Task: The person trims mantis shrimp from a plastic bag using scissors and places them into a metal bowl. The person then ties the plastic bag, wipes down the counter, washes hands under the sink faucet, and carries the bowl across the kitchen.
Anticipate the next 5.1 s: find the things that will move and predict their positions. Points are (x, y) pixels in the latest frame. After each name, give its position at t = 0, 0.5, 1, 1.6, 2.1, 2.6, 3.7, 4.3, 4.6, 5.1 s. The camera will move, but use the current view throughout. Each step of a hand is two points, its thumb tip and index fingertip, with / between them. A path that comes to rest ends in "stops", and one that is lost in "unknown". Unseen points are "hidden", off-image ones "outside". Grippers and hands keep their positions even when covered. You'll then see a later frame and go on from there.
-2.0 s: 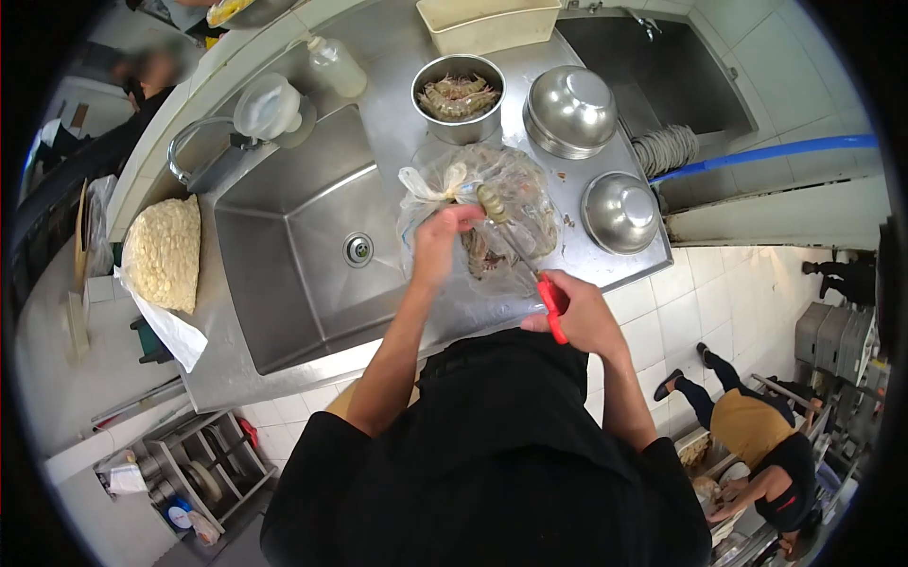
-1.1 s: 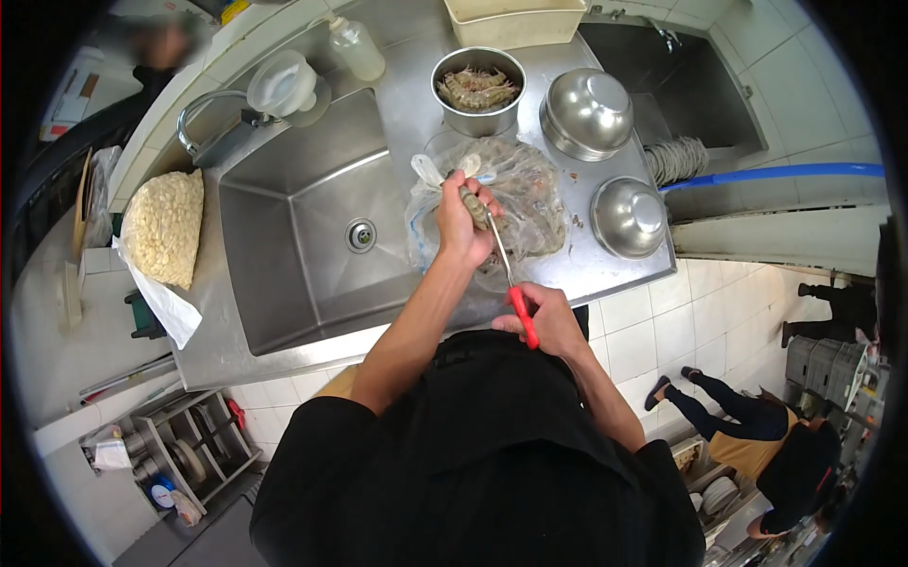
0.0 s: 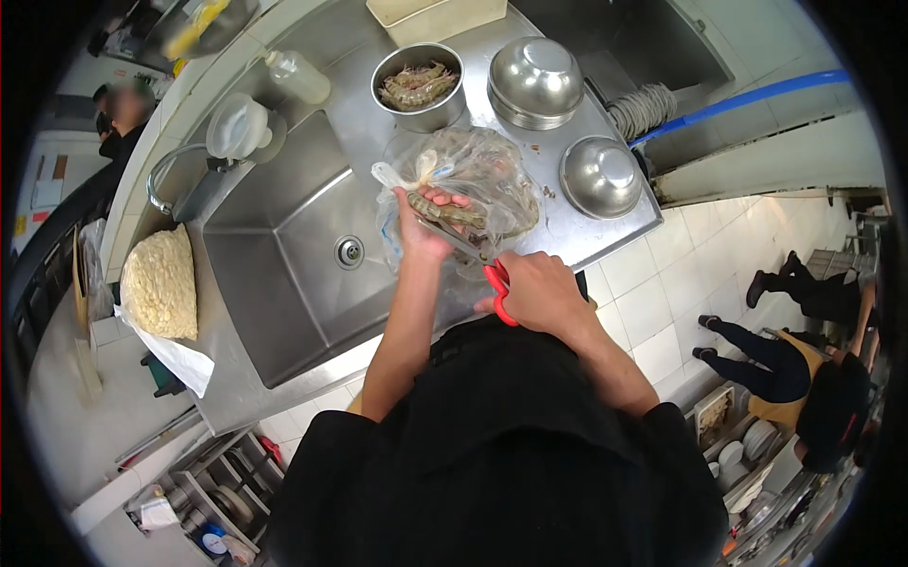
red-handled scissors: (490, 271) (500, 270) (496, 268) (494, 265) (505, 272) (580, 246) (479, 213) (510, 260) (522, 271) (601, 262)
clear plastic bag of shrimp: (471, 191) (471, 191) (471, 191) (471, 191) (471, 191) (471, 191) (447, 190) (452, 195) (452, 195) (463, 201)
mantis shrimp: (447, 214) (442, 210) (438, 192) (435, 185) (427, 157) (416, 82) (416, 82) (416, 82) hidden hidden
straight-sided metal bowl of shrimp: (418, 88) (418, 88) (418, 88) (418, 88) (418, 88) (418, 88) (418, 88) (419, 84) (406, 93) (397, 94)
left hand: (392, 188)/(422, 196) (402, 180)/(421, 193) (410, 166)/(430, 182) (386, 160)/(434, 179) (382, 134)/(431, 161) (388, 55)/(384, 58) (401, 210)/(413, 167) (394, 103)/(394, 120) (372, 100)/(376, 116) (403, 219)/(396, 202)
right hand: (482, 308)/(512, 279) (492, 312)/(518, 280) (484, 311)/(507, 280) (484, 313)/(501, 276) (500, 315)/(504, 294) (559, 282)/(571, 264) (463, 218)/(472, 224) (509, 291)/(515, 276) (512, 305)/(522, 291) (579, 289)/(596, 255)

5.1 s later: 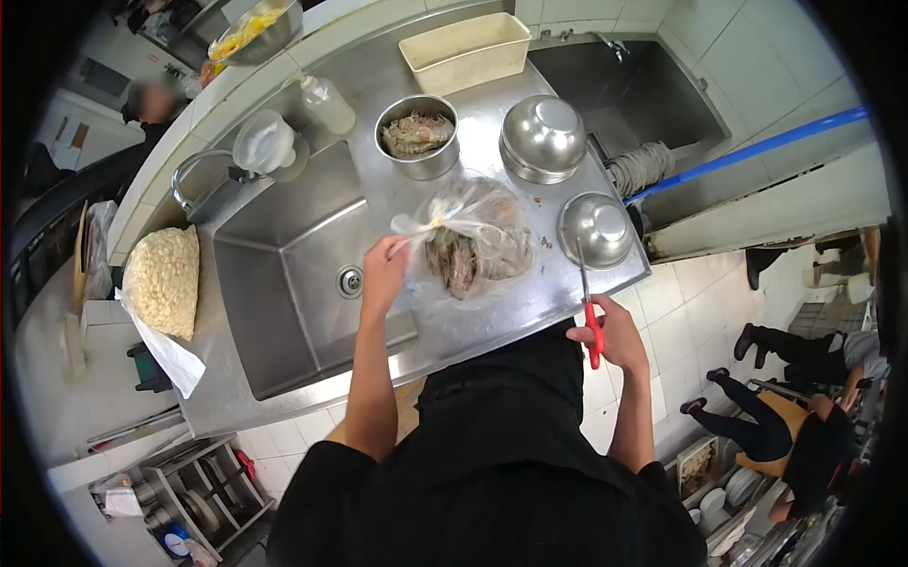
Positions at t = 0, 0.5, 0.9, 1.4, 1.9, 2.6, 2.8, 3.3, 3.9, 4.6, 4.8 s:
red-handled scissors: (589, 308) (554, 247) (547, 265) (530, 243) (515, 233) stops
clear plastic bag of shrimp: (468, 244) (455, 274) (483, 276) (496, 279) (468, 278) (455, 280) (473, 285) (448, 292) (441, 265) (436, 265) (430, 273)
left hand: (411, 255)/(406, 239) (414, 315)/(374, 282) (425, 320)/(399, 297) (443, 325)/(420, 291) (460, 220)/(458, 215) (411, 225)/(418, 211) (433, 280)/(437, 256) (426, 227)/(433, 238) (488, 252)/(496, 230) (438, 245)/(444, 228) (429, 244)/(436, 222)
right hand: (568, 332)/(585, 302) (540, 281)/(558, 232) (542, 290)/(548, 245) (540, 252)/(539, 233) (522, 288)/(533, 277) (553, 276)/(547, 264) (569, 271)/(567, 260) (539, 282)/(534, 267) (456, 248)/(466, 218) (461, 233)/(470, 189) (437, 250)/(455, 229)

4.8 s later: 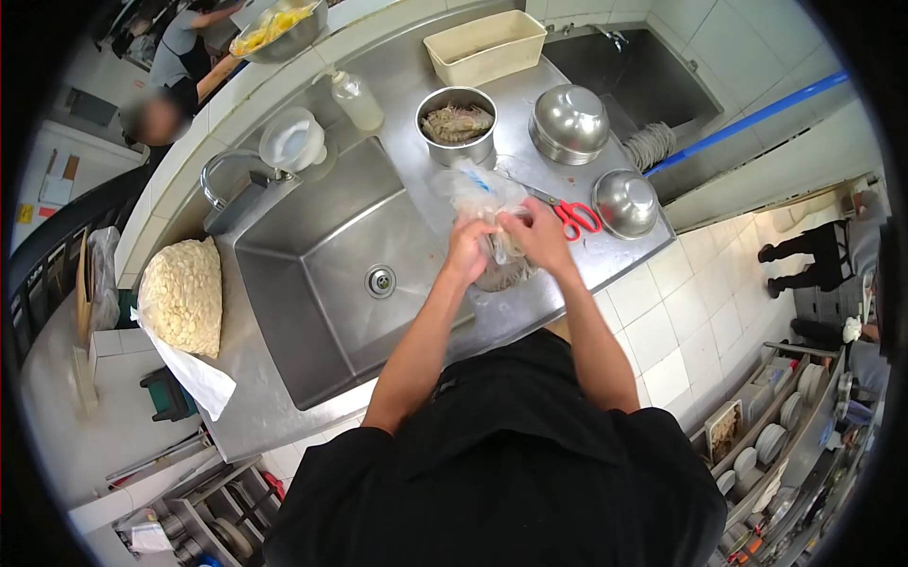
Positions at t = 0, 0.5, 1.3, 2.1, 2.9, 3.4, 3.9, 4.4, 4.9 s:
clear plastic bag of shrimp: (497, 248) (486, 254) (486, 254) (490, 269) (495, 274) (484, 256) (503, 260) (511, 264) (512, 263)
left hand: (488, 223)/(490, 203) (458, 199)/(470, 194) (462, 198)/(466, 199) (496, 241)/(499, 233) (502, 244)/(495, 221) (518, 260)/(507, 254) (499, 281)/(493, 287) (500, 255)/(488, 217) (509, 286)/(492, 297)
right hand: (498, 227)/(509, 208) (494, 228)/(487, 213) (506, 226)/(498, 215) (491, 207)/(487, 201) (518, 238)/(509, 243) (528, 251)/(507, 240) (550, 233)/(542, 233) (537, 231)/(526, 232) (547, 236)/(541, 234)

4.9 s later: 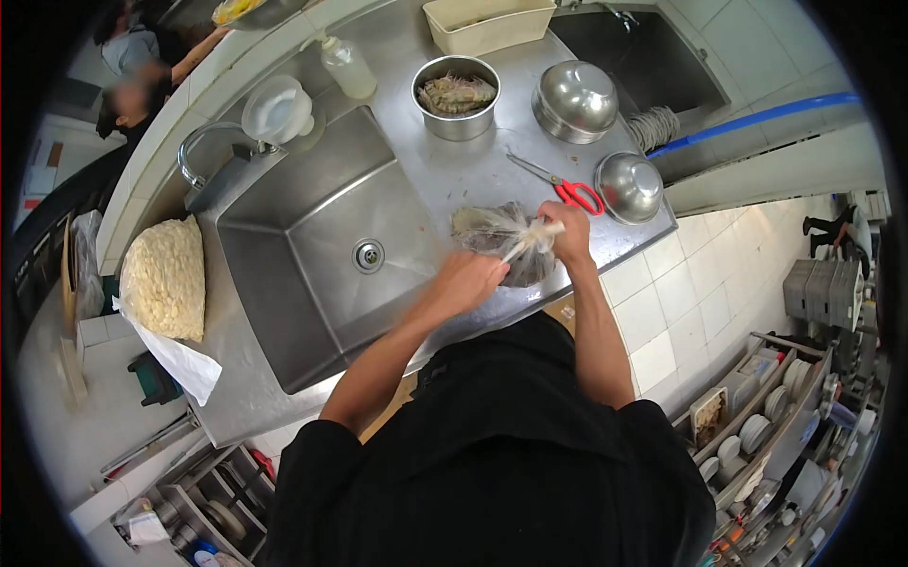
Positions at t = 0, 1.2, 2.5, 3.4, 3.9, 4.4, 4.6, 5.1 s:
clear plastic bag of shrimp: (511, 244) (505, 246) (499, 250) (498, 251) (503, 233) (286, 371) (240, 397) (229, 395)
left hand: (508, 269)/(489, 279) (532, 224)/(528, 218) (519, 230)/(518, 214) (523, 237)/(531, 231) (489, 253)/(493, 271) (224, 424)/(227, 426) (200, 420)/(210, 417) (336, 215)/(327, 193)
right hand: (549, 217)/(542, 214) (543, 210)/(533, 198) (526, 234)/(526, 218) (528, 231)/(528, 231) (532, 193)/(540, 196) (482, 250)/(484, 247) (536, 238)/(535, 235) (574, 205)/(583, 191)

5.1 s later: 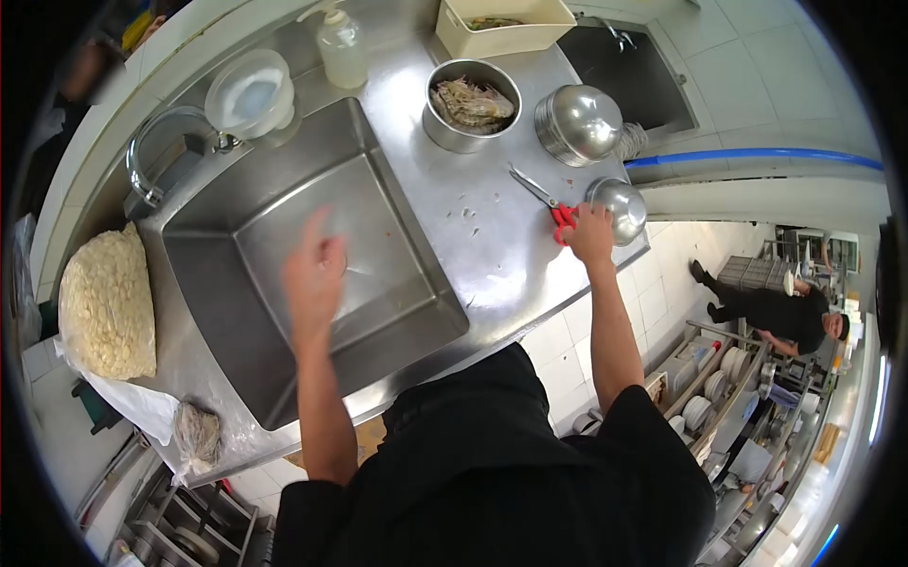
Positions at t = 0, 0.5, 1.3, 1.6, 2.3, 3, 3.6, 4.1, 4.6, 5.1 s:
red-handled scissors: (556, 207) (554, 225) (584, 253) (624, 292) (638, 297) (629, 294) (618, 284) (625, 291) (605, 289) (611, 284)
small shrimp scraps: hidden (579, 199) (579, 199) (579, 199) (569, 196) (571, 203) (548, 216) (516, 210) stops
left hand: (341, 242)/(327, 213) (472, 157)/(461, 133) (567, 269)/(570, 230) (561, 263)/(562, 224) (593, 217)/(594, 206) (567, 211)/(568, 200) (554, 203)/(547, 169) (566, 154)/(562, 151) (531, 177)/(521, 175) (560, 225)/(563, 191)
right hand: (568, 228)/(577, 215) (563, 250)/(567, 230) (597, 277)/(601, 247) (646, 306)/(622, 292) (671, 314)/(634, 301) (649, 310)/(626, 295) (632, 298)/(618, 282) (639, 307)/(623, 290) (614, 309)/(604, 293) (619, 306)/(615, 285)

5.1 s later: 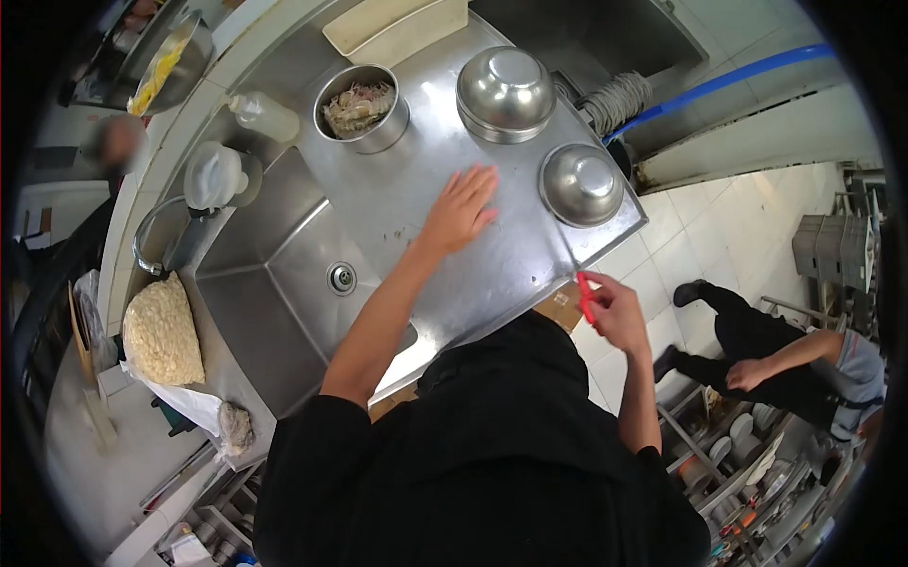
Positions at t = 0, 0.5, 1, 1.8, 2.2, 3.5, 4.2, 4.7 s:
red-handled scissors: (580, 275) (613, 301) (551, 227) (492, 161) stops
left hand: (497, 216)/(494, 176) (498, 299)/(489, 247) (482, 297)/(462, 247) (387, 238)/(336, 227) (327, 261)/(349, 230) (290, 310)/(291, 330) (266, 56)/(263, 89) outside/(401, 5)
right hand: (585, 304)/(583, 276) (619, 327)/(616, 302) (564, 253)/(558, 228) (437, 240)/(454, 190) (462, 188)/(461, 181) (422, 208)/(417, 215) (463, 291)/(461, 288) (462, 305)/(460, 297)

